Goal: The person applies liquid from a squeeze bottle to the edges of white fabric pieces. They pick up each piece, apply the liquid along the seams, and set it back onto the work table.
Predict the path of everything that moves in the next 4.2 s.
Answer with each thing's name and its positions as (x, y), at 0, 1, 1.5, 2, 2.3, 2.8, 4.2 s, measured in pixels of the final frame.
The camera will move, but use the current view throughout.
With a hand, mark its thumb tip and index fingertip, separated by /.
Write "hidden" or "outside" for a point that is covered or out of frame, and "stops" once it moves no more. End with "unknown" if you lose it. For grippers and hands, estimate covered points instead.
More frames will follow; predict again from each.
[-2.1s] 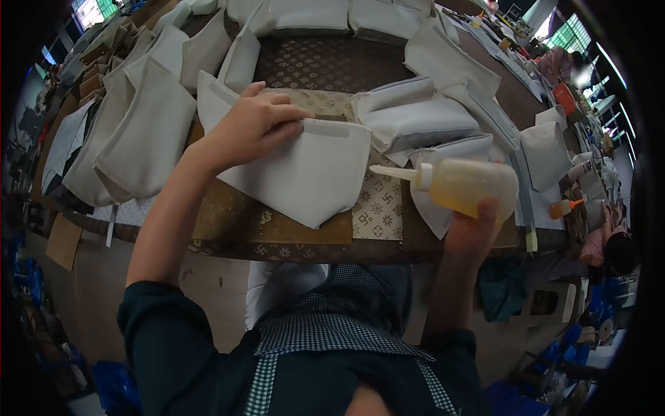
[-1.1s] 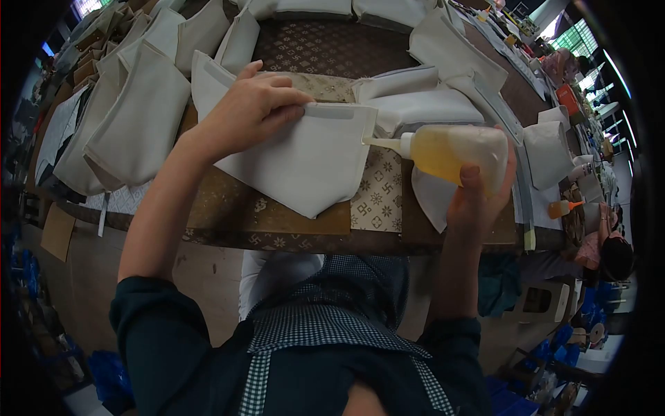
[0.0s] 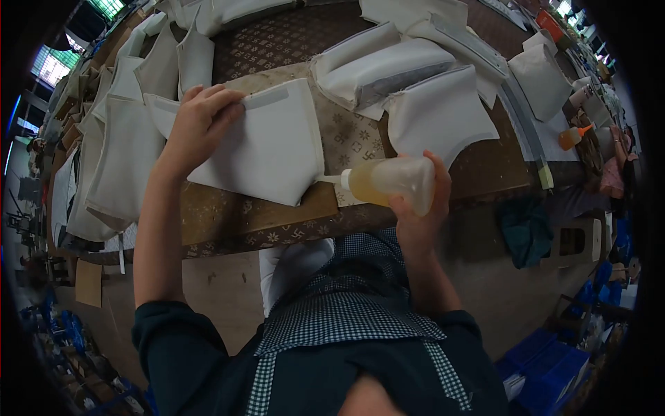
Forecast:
translucent squeeze bottle of yellow glue: (388, 183) (371, 187) (416, 189) (411, 184) (388, 172) (392, 181) (375, 222)
white sewn fabric bag piece: (249, 146) (251, 148) (228, 120) (245, 167) (239, 174) (237, 179) (238, 186)
left hand: (237, 108)/(239, 100) (225, 134)/(241, 100) (214, 120)/(204, 124) (201, 168)/(211, 161) (201, 185)/(206, 174) (203, 192)/(208, 181) (202, 197)/(209, 186)
right hand: (387, 194)/(427, 153) (369, 196)/(398, 161) (435, 196)/(441, 160) (421, 190)/(446, 160) (384, 184)/(422, 148) (401, 184)/(420, 159) (399, 223)/(391, 203)

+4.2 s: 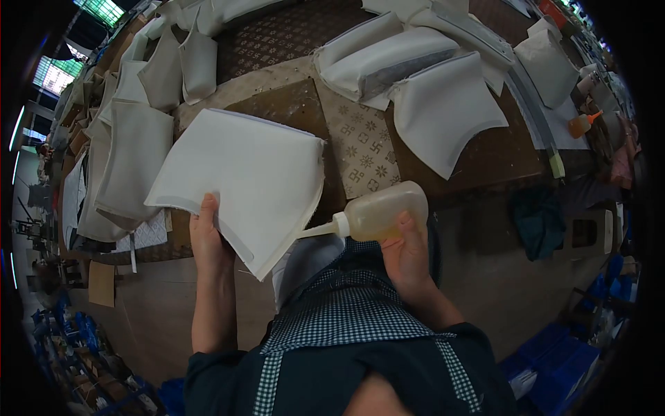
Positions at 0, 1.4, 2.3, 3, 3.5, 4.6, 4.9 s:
translucent squeeze bottle of yellow glue: (383, 213) (414, 190) (418, 161) (421, 175) (409, 190) (381, 233) (367, 244)
white sewn fabric bag piece: (244, 181) (238, 167) (207, 148) (236, 161) (247, 179) (244, 183) (244, 183)
left hand: (208, 194)/(215, 182) (188, 199)/(215, 168) (149, 171)/(159, 152) (192, 184)/(206, 165) (219, 198)/(229, 183) (216, 202)/(223, 188) (215, 202)/(223, 187)
right hand: (407, 214)/(399, 193) (450, 196)/(426, 170) (429, 176)/(455, 116) (446, 181)/(439, 154) (429, 193)/(423, 174) (400, 240)/(402, 197) (392, 243)/(384, 205)

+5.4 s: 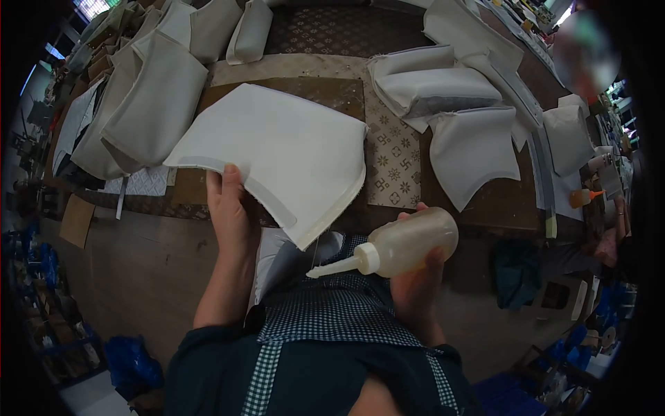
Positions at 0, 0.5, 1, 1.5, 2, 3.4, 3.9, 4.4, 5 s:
translucent squeeze bottle of yellow glue: (408, 243) (467, 205) (507, 177) (500, 105) (499, 101) (470, 156) (456, 175) (431, 195) (430, 190)
white sewn fabric bag piece: (279, 152) (303, 116) (307, 118) (307, 115) (303, 117) (304, 116) (305, 118) (310, 120) (314, 121)
left hand: (231, 168)/(227, 148) (287, 118)/(297, 87) (322, 79)/(331, 73) (322, 80)/(334, 72) (321, 81)/(331, 74) (324, 69)/(326, 64) (318, 68)/(321, 63) stops
right hand: (442, 249)/(423, 207) (498, 217)/(480, 181) (533, 194)/(531, 154) (524, 118)/(537, 87) (522, 106)/(530, 81) (485, 168)/(510, 140) (464, 186)/(498, 159) (414, 203)/(473, 185) (428, 199)/(464, 177)

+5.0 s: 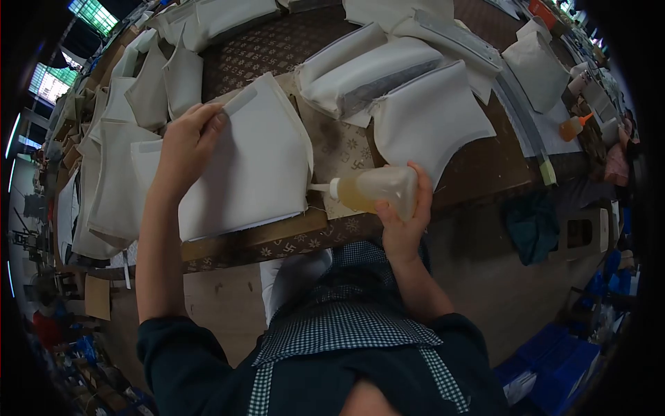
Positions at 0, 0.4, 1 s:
translucent squeeze bottle of yellow glue: (375, 191) (400, 156) (386, 161)
right hand: (375, 201)/(411, 163) (413, 160)/(429, 126) (398, 166)/(418, 124)

